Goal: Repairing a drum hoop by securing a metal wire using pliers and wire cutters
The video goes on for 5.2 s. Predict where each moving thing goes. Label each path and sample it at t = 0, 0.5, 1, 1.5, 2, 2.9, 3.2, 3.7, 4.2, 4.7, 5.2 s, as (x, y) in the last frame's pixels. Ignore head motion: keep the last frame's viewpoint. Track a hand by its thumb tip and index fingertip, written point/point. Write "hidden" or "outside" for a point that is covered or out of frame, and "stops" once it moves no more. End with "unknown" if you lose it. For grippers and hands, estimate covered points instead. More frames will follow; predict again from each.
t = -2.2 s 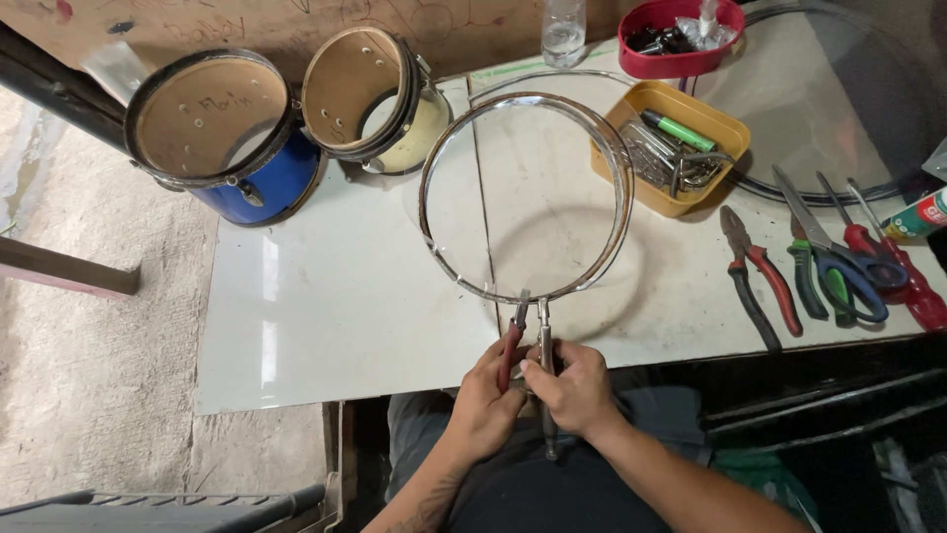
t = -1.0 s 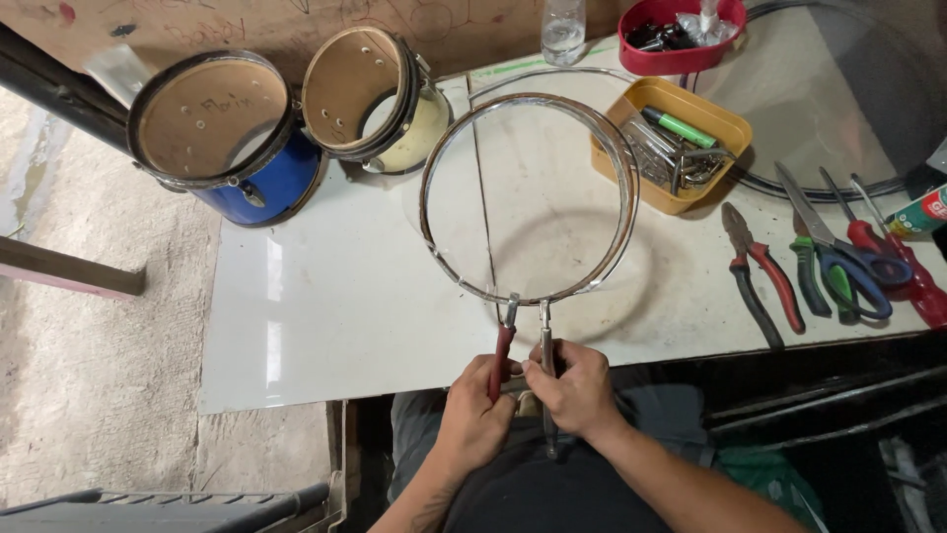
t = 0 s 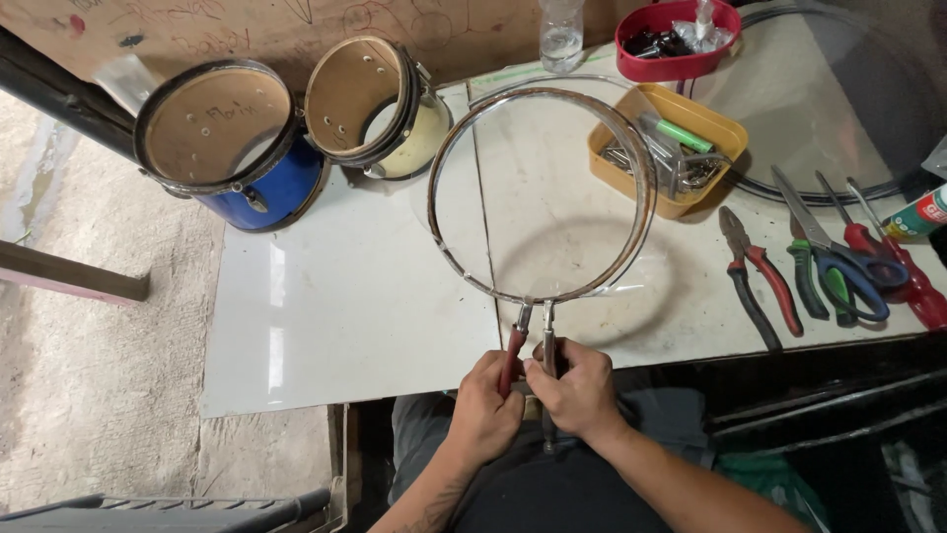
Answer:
metal drum hoop with wire and clear film: (542, 195) (541, 197) (549, 199) (550, 200) (541, 201) (565, 194) (543, 212) (539, 255) (542, 255) (539, 261) (540, 263)
dark red-handled wire cutters: (515, 345) (515, 341) (521, 342) (510, 339) (512, 345) (484, 343) (470, 330) (458, 338) stops
silver locking pliers: (549, 360) (548, 362) (554, 359) (555, 360) (551, 362) (568, 351) (565, 348) (549, 367) (418, 335) (406, 322) (396, 330)
left hand: (510, 394)/(525, 372) (513, 382)/(525, 340) (511, 393)/(531, 356) (503, 392)/(514, 387) (507, 391)/(528, 357) (482, 369)/(470, 361) (462, 374)/(454, 354) (570, 423)/(543, 367) (431, 376)/(408, 327) (405, 346)/(394, 318) (388, 367)/(373, 342)
right hand: (533, 360)/(538, 368) (531, 366)/(535, 370) (536, 361)/(541, 364) (538, 362)/(544, 361) (534, 365)/(539, 365) (551, 354)/(555, 358) (544, 356)/(547, 366) (533, 350)/(538, 377) (601, 307)/(601, 314) (602, 291)/(603, 298) (588, 321)/(605, 301)

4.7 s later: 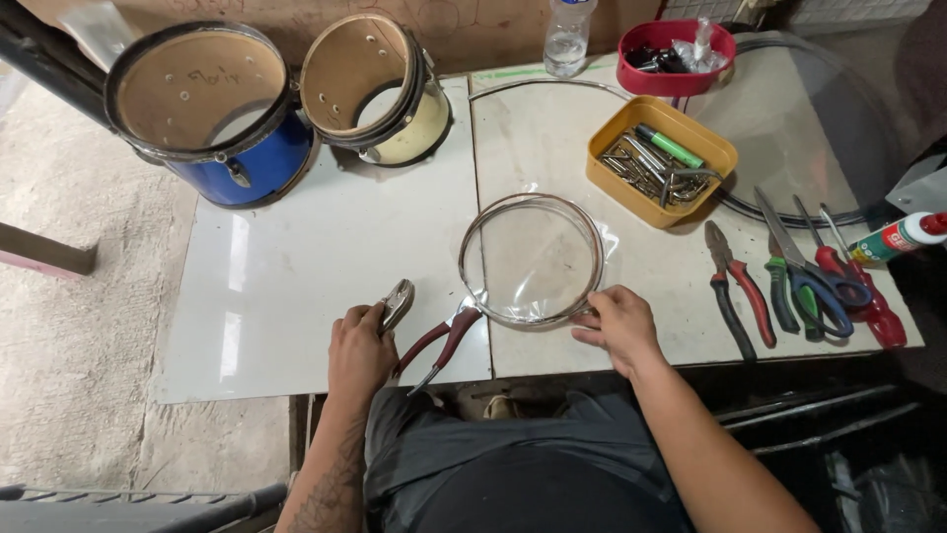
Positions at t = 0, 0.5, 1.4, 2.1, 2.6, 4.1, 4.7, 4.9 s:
metal drum hoop with wire and clear film: (531, 259) (533, 262) (581, 254) (588, 263) (587, 265) (576, 267) stops
silver locking pliers: (391, 312) (379, 320) (358, 313) (341, 326) (447, 353) (537, 370) (530, 376) (529, 375)
left hand: (389, 337)/(378, 307) (369, 358)/(353, 332) (366, 341)/(347, 336) (379, 358)/(380, 336) (454, 396)/(481, 345) (533, 426)/(549, 341) (527, 428)/(556, 365) (527, 428)/(546, 394)
right hand: (590, 293)/(591, 300) (576, 322)/(593, 303) (572, 327)/(587, 312) (589, 310)/(596, 317) (581, 313)/(581, 323) (558, 305)/(565, 317) (557, 324)/(561, 340) (558, 323)/(563, 344)

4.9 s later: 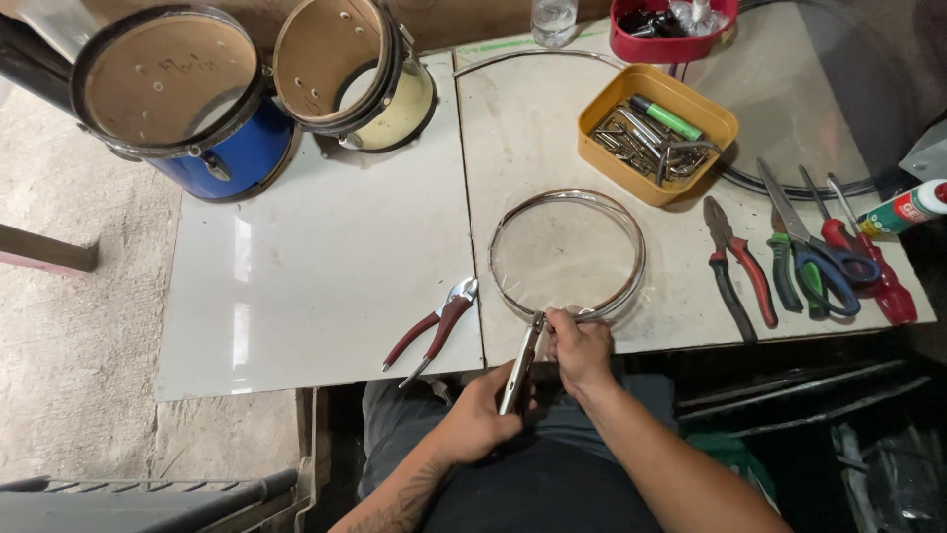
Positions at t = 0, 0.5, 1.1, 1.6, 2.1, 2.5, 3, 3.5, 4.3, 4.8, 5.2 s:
silver locking pliers: (521, 366) (520, 362) (523, 360) (514, 364) (521, 362) (519, 360) (524, 358) (525, 360) (439, 343) (404, 308) (384, 307)
left hand: (519, 419)/(539, 385) (515, 418)/(540, 383) (523, 410)/(553, 373) (512, 417)/(539, 362) (515, 415)/(532, 387) (510, 411)/(524, 394) (518, 407)/(532, 385) (529, 392)/(530, 384) (431, 339)/(463, 334) (419, 338)/(384, 304) (540, 324)/(529, 316)

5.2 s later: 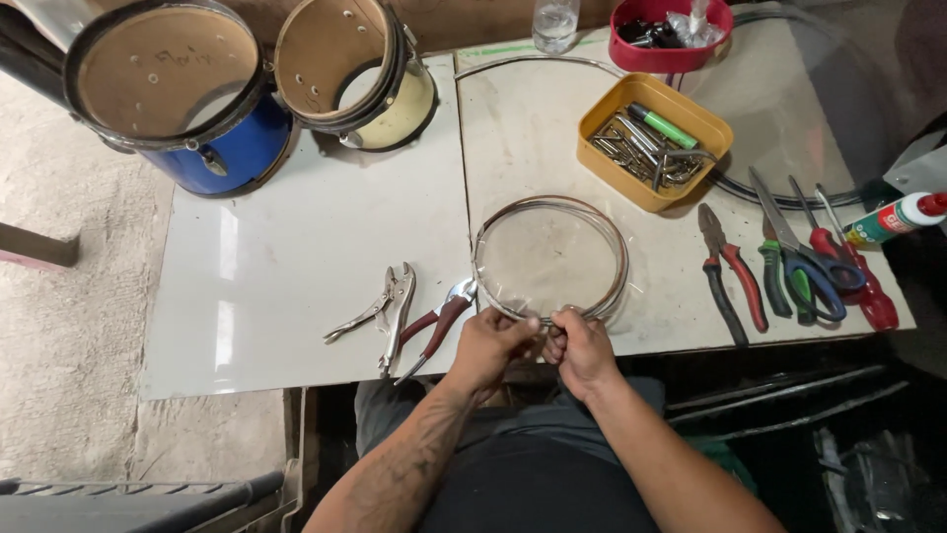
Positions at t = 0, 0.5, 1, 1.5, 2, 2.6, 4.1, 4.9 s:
metal drum hoop with wire and clear film: (552, 261) (549, 262) (549, 260) (550, 259) (549, 255) (543, 252) (546, 256) (551, 240)
silver locking pliers: (389, 308) (389, 308) (389, 308) (378, 305) (359, 326) (494, 369) (509, 369) (511, 366)
left hand: (539, 325)/(528, 317) (530, 308)/(521, 317) (538, 322)/(524, 344) (392, 369)/(350, 300) (359, 384)/(332, 338) (493, 430)/(510, 410) (509, 420)/(517, 409) (511, 420)/(512, 407)
right hand: (551, 313)/(555, 333) (536, 313)/(544, 334) (538, 319)/(547, 336) (540, 311)/(551, 330) (539, 310)/(554, 331) (533, 307)/(548, 324) (534, 312)/(545, 326) (540, 318)/(542, 330)

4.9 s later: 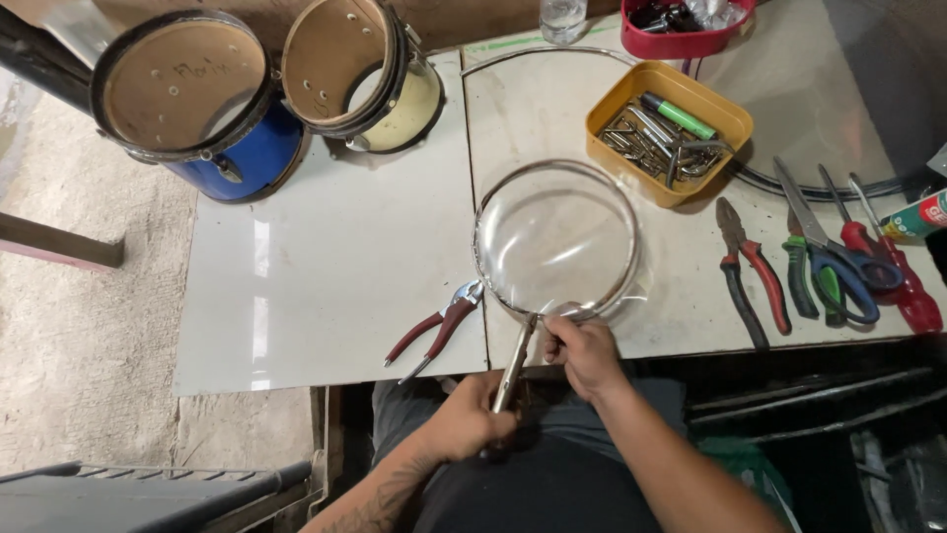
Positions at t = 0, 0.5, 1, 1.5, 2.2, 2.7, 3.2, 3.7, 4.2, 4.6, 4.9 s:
metal drum hoop with wire and clear film: (556, 240) (593, 225) (582, 230) (580, 240) (568, 234) (572, 228) (569, 239) (570, 234) (568, 238) (566, 241) (559, 252)
left hand: (514, 424)/(516, 411) (513, 439)/(539, 394) (508, 432)/(527, 405) (505, 431)/(523, 421) (502, 412)/(499, 400) (508, 417)/(521, 385) (508, 430)/(525, 385) (506, 430)/(529, 388) (503, 430)/(526, 393) (505, 430)/(523, 394) (508, 431)/(512, 410)
right hand: (548, 319)/(549, 331) (564, 335)/(571, 338) (558, 340)/(561, 345) (549, 345)/(556, 358) (538, 329)/(536, 333) (548, 327)/(551, 351) (547, 325)/(550, 341) (549, 326)/(550, 344) (544, 329)/(549, 351) stops

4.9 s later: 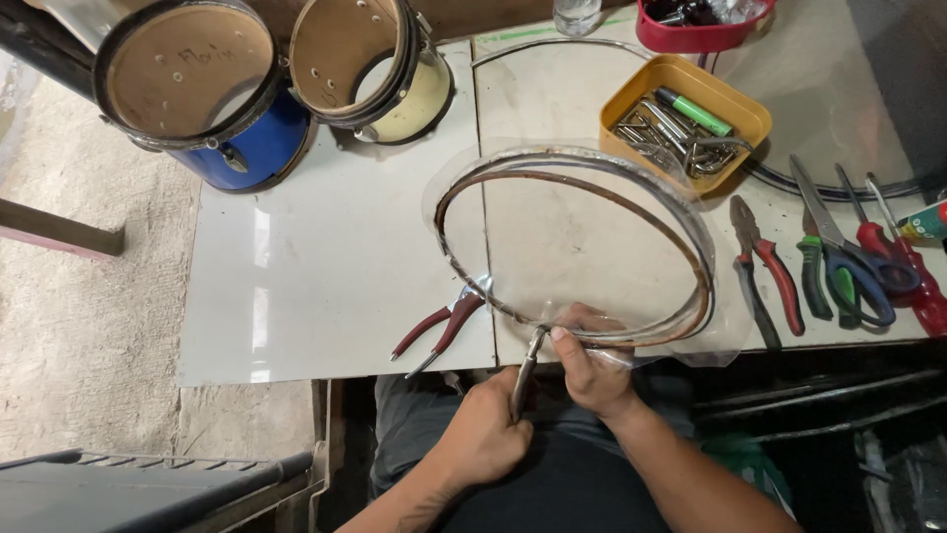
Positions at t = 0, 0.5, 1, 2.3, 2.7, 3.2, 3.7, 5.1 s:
metal drum hoop with wire and clear film: (574, 247) (584, 229) (581, 230) (516, 175) (575, 210) (593, 240) (613, 182) hidden
dark red-handled wire cutters: (451, 317) (451, 317) (451, 317) (451, 317) (451, 317) (458, 320) (484, 341) (511, 349)
silver locking pliers: (524, 378) (521, 379) (521, 379) (523, 331) (557, 337) (573, 375) (584, 392) hidden
left hand: (517, 427)/(521, 406) (513, 424)/(527, 396) (513, 425)/(524, 396) (544, 350)/(538, 362) (579, 359)/(588, 341) (457, 363)/(442, 317) (492, 355)/(475, 360) (503, 364)/(533, 333)
right hand: (558, 324)/(564, 349) (559, 328)/(563, 354) (556, 329)/(562, 353) (546, 427)/(558, 362) (535, 424)/(516, 413) (539, 448)/(549, 467) (566, 466)/(562, 475) unknown

